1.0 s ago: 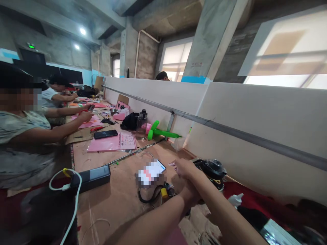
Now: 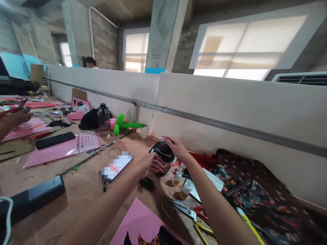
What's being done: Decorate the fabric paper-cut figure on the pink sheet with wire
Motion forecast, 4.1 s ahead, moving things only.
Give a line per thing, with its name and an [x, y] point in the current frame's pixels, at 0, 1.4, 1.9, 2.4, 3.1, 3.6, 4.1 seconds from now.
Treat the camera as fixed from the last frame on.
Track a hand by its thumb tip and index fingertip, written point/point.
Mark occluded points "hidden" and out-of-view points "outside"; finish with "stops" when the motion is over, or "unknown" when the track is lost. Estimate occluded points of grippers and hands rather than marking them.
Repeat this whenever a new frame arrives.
left hand: [158, 156]/[163, 163] [160, 156]/[163, 163] [160, 156]/[164, 160] [163, 153]/[167, 157] stops

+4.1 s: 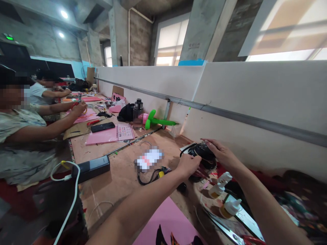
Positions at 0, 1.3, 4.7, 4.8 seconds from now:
right hand: [206, 141]/[200, 140] [217, 141]/[211, 138] [206, 172]/[213, 160] [206, 171]/[213, 160]

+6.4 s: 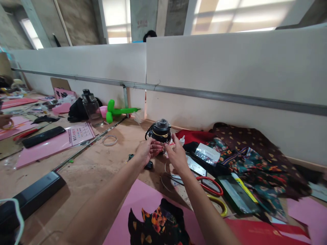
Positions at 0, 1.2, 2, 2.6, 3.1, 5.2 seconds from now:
scissors with red and yellow handles: [198, 184] [198, 184] [198, 184] [185, 182] [184, 181] hidden
thin silver wire: [161, 142] [154, 146] [151, 156] [147, 159] [153, 154] [152, 153]
left hand: [155, 141]/[159, 142] [153, 148]/[158, 152] [151, 160]/[154, 163] [148, 159]/[148, 157] [155, 157]/[153, 156] [156, 162]/[150, 156]
right hand: [166, 143]/[171, 132] [180, 137]/[178, 131] [210, 195]/[204, 184] [209, 193]/[207, 189] [197, 193]/[203, 196] unknown

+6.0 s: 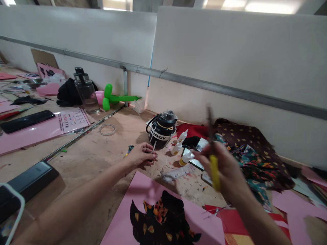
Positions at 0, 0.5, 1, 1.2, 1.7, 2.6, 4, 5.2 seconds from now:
scissors with red and yellow handles: [213, 151] [190, 178] [162, 149] [161, 149] [161, 148] [210, 189] [175, 161] hidden
left hand: [158, 155]/[153, 149] [153, 155]/[151, 151] [154, 155]/[152, 149] [154, 156]/[152, 149] [155, 156]/[153, 150] [155, 157]/[152, 153] [155, 147]/[152, 143] [155, 151]/[155, 148]
right hand: [194, 153]/[201, 154] [185, 189]/[192, 190] [155, 154]/[162, 151] [155, 155]/[161, 151] [157, 154]/[162, 151] [205, 200]/[216, 204] [169, 167]/[177, 175] unknown

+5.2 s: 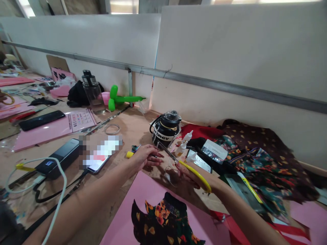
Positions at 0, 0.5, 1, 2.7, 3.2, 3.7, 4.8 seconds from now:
scissors with red and yellow handles: hidden hidden [178, 164] [175, 170] [176, 169] [176, 169] [230, 226]
thin silver wire: [157, 146] [157, 145] [157, 146] [155, 148] [155, 148] [155, 156] [169, 215]
left hand: [158, 151]/[157, 148] [159, 152]/[158, 145] [157, 151]/[159, 150] [154, 155]/[155, 157] [154, 154]/[154, 158] [155, 156]/[155, 158] [174, 218]/[180, 225]

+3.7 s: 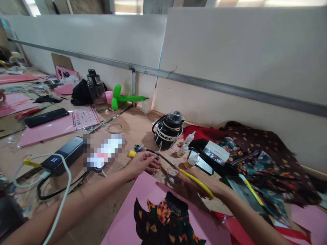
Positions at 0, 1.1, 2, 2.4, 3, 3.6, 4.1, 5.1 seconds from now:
scissors with red and yellow handles: [179, 169] [234, 232] [232, 227] stops
thin silver wire: [157, 156] [172, 213] [170, 219] [166, 213] [165, 215] [159, 193] [157, 195] [162, 202]
pink pen-like tool: hidden hidden hidden hidden hidden [254, 240] hidden outside
left hand: [157, 156]/[157, 158] [178, 216]/[183, 224] [179, 228]/[182, 234] [170, 216]/[173, 223] [173, 224]/[173, 224] [165, 197]/[167, 198] [164, 198]/[166, 200] [166, 202]/[170, 209]
right hand: [176, 175]/[184, 187] [235, 237]/[232, 231] [187, 228]/[174, 216] [266, 210]/[258, 202] outside outside unknown

